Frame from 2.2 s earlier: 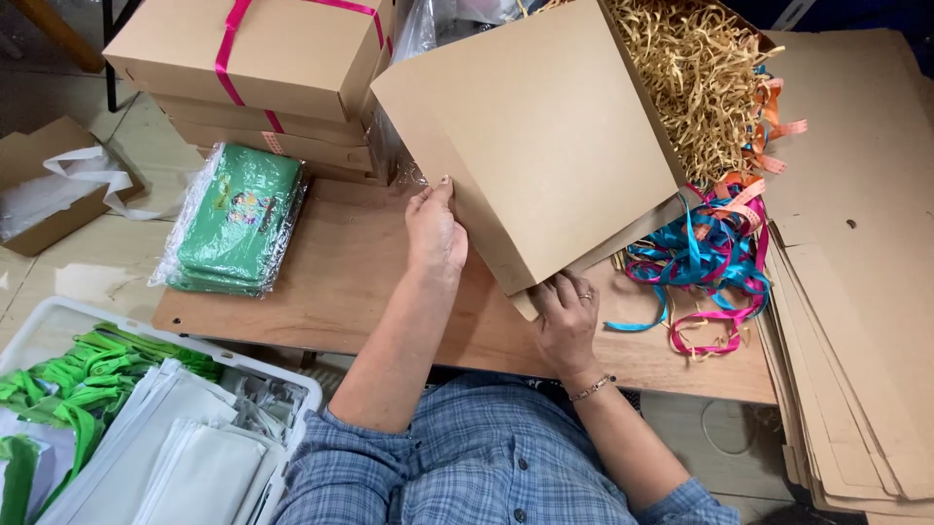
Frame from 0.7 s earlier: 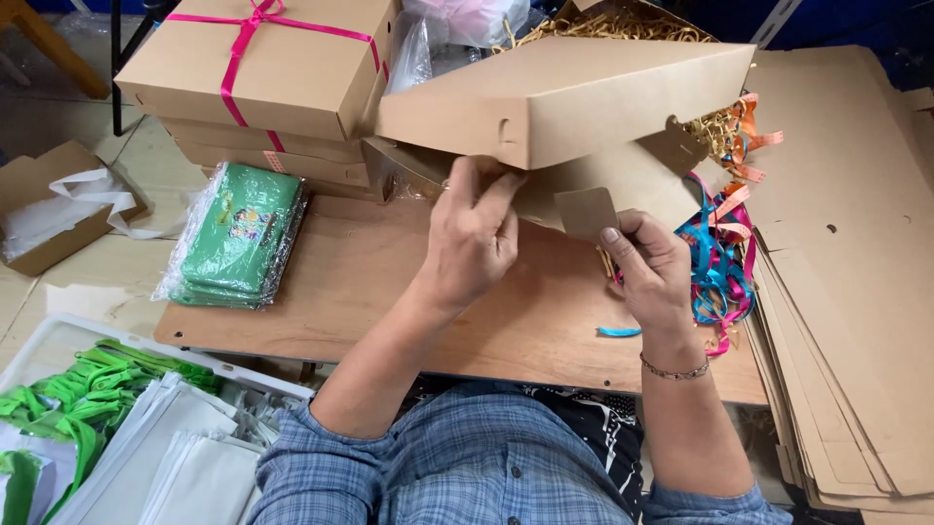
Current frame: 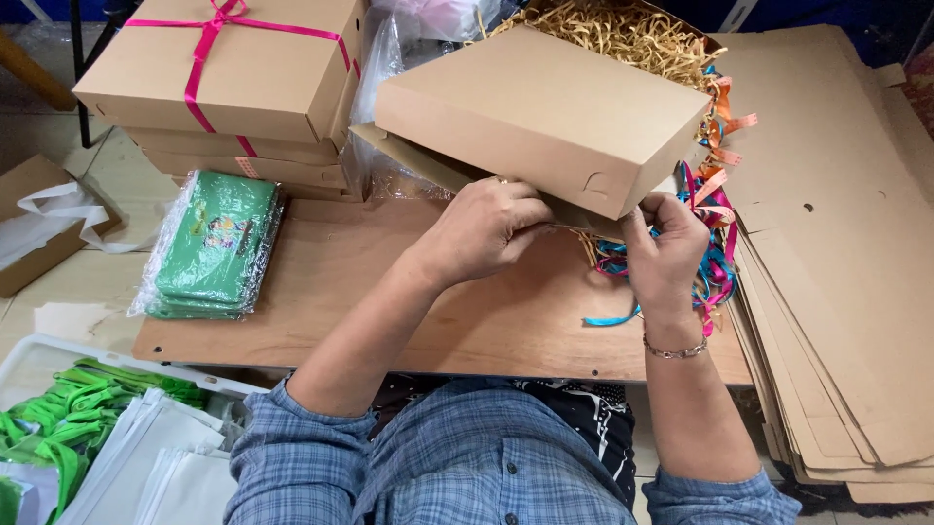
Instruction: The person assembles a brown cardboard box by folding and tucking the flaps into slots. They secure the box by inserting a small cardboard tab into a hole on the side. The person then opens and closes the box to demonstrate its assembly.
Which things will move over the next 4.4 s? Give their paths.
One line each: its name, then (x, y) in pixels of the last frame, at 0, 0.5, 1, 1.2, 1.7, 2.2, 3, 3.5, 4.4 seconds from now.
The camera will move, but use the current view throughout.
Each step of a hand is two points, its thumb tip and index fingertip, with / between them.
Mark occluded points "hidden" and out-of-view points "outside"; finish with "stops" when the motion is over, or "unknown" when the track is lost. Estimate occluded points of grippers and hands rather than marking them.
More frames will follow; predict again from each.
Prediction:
brown cardboard box with hinged lid: (537, 128) (547, 128) (553, 129) (555, 130) (555, 128) (556, 125) (552, 124) (552, 125) (561, 126)
left hand: (543, 226)/(542, 225) (575, 226)/(562, 217) (575, 231)/(550, 234) (582, 228)/(559, 230) (591, 211)/(585, 208) (580, 215)/(581, 210) (588, 217)/(588, 217) (584, 222)/(590, 220) (605, 222)/(601, 223)
right hand: (632, 201)/(630, 210) (600, 203)/(599, 215) (610, 210)/(609, 211) (582, 239)/(600, 218) (578, 235)/(601, 238) (599, 230)/(607, 247) (598, 225)/(598, 225) (600, 226)/(597, 229) (607, 239)/(601, 238)

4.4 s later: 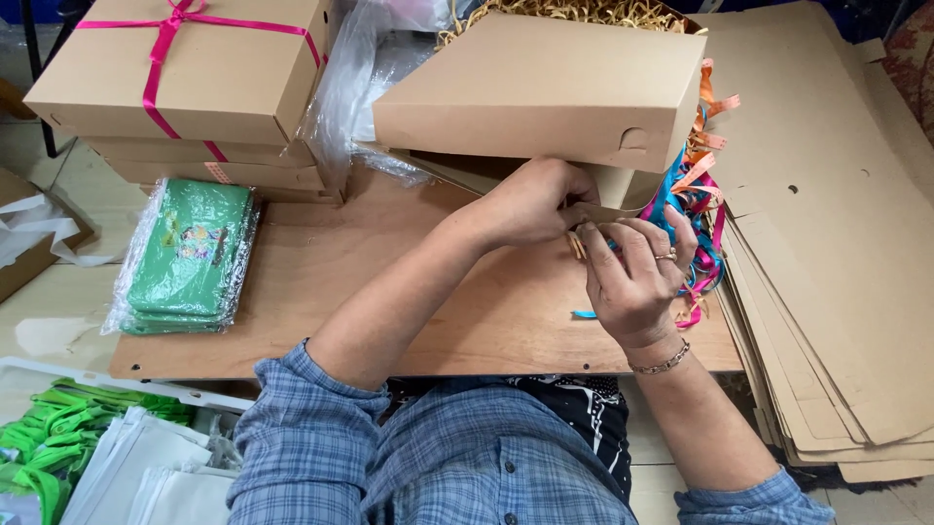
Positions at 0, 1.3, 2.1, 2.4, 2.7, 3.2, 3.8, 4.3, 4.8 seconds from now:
brown cardboard box with hinged lid: (539, 117) (531, 119) (530, 122) (532, 124) (528, 125) (531, 126) (531, 130) (532, 138) (524, 143)
left hand: (588, 213)/(584, 215) (562, 226)/(562, 227) (551, 236)/(568, 231) (551, 239)/(560, 237) (555, 244)/(563, 241) (558, 250)/(550, 244) (558, 250)/(543, 252) (554, 263)/(538, 265) (550, 277)/(539, 272)
right hand: (589, 232)/(584, 232) (577, 233)/(572, 236) (565, 238)/(564, 248) (569, 241)/(564, 255) (583, 236)/(580, 251) (572, 244)/(581, 245) (567, 251)/(580, 256) (562, 265)/(573, 274) (559, 278)/(559, 273)

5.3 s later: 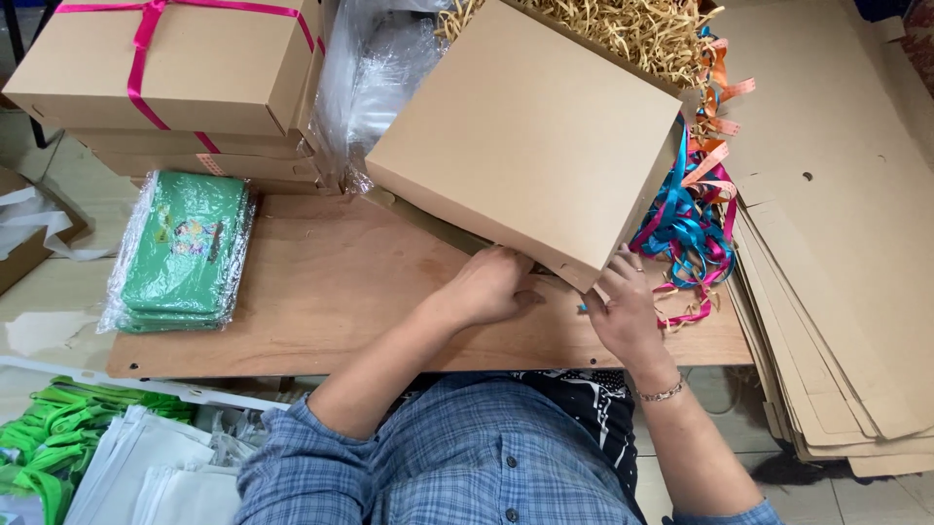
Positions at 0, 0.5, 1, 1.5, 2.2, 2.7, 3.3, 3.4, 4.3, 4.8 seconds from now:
brown cardboard box with hinged lid: (525, 146) (547, 146) (554, 149) (563, 163) (553, 184) (546, 198) (544, 204) (549, 205) (578, 197) (589, 183)
left hand: (536, 296)/(520, 287) (547, 295)/(535, 261) (528, 299)/(529, 271) (436, 232)/(437, 247) (454, 239)/(461, 242) (502, 265)/(500, 267) (494, 260)/(451, 227) (488, 261)/(460, 242) (496, 248)/(487, 243) (498, 222)/(486, 225)
right hand: (578, 284)/(576, 271) (623, 278)/(623, 238) (666, 236)/(658, 216) (699, 239)/(701, 207) (722, 303)/(735, 258) (526, 277)/(540, 227) (592, 248)/(579, 206) (596, 243)/(586, 207) (624, 230)/(611, 199) (598, 216)/(613, 196)

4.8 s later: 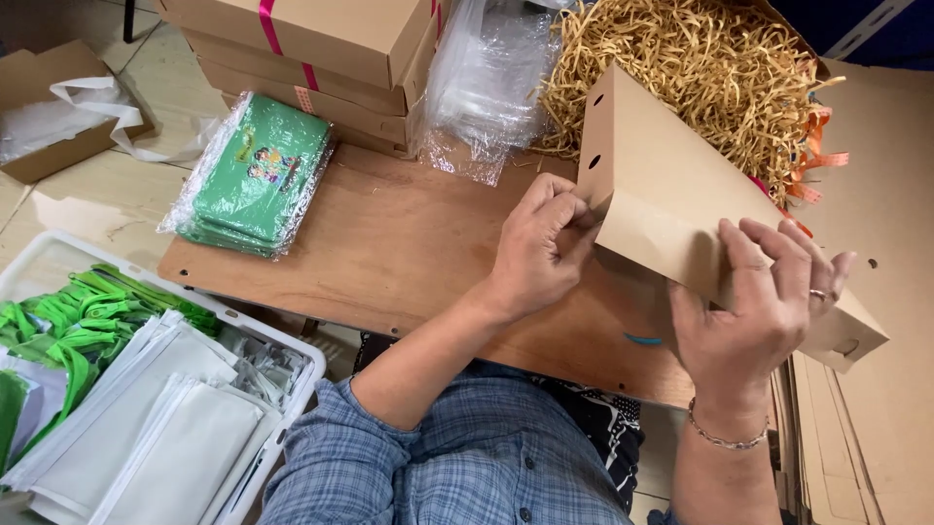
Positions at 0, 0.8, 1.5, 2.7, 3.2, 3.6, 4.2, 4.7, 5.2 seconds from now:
brown cardboard box with hinged lid: (700, 211) (722, 219) (735, 218) (747, 230) (759, 233) stops
left hand: (594, 227)/(584, 227) (617, 266)/(610, 253) (615, 268)/(614, 265) (652, 245)/(658, 227) (684, 239)/(668, 227) (678, 234)/(657, 226) (656, 233)/(643, 223) (658, 234)/(647, 230) (654, 236)/(639, 236)
right hand: (698, 246)/(718, 230) (682, 231)/(689, 240) (677, 234)/(681, 238) (688, 259)/(703, 242) (658, 268)/(674, 269) (665, 261)/(676, 271) (669, 252)/(667, 267) (682, 256)/(677, 270) (681, 257)/(677, 267)

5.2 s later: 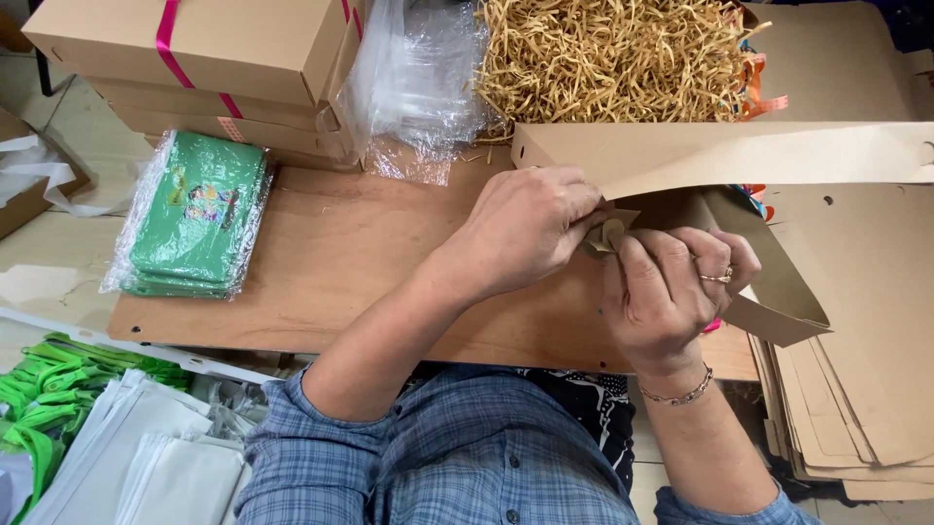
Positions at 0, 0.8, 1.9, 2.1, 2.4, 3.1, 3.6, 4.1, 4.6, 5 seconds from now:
left hand: (593, 219)/(579, 221) (600, 222)/(582, 225) (586, 229)/(576, 232) (584, 229)/(569, 235) (584, 233)/(567, 239) (583, 237)/(572, 245) (575, 218)/(546, 218) (573, 223)/(553, 223) (566, 230)/(554, 232) (569, 231)/(559, 236)
right hand: (619, 237)/(618, 247) (618, 237)/(612, 245) (606, 236)/(594, 244) (608, 230)/(600, 239) (595, 236)/(589, 246) (606, 246)/(588, 247) (586, 240)/(578, 250) (593, 231)/(582, 242) (583, 234)/(577, 243) (596, 233)/(585, 241)

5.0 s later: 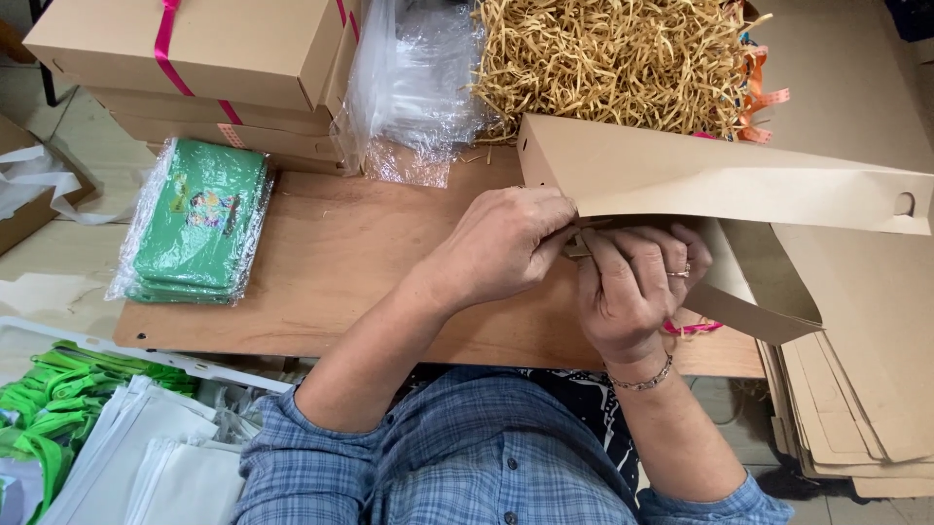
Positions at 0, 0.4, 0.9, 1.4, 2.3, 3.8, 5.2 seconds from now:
left hand: (568, 230)/(559, 236) (564, 233)/(558, 239) (562, 230)/(563, 235) (574, 234)/(568, 236) (572, 252)/(554, 254) (560, 210)/(583, 197) (563, 208)/(554, 213)
right hand: (595, 232)/(584, 240) (591, 233)/(587, 244) (594, 235)/(584, 245) (614, 226)/(609, 235) (583, 239)/(584, 238) (583, 236)/(577, 238) (569, 245)/(562, 249)

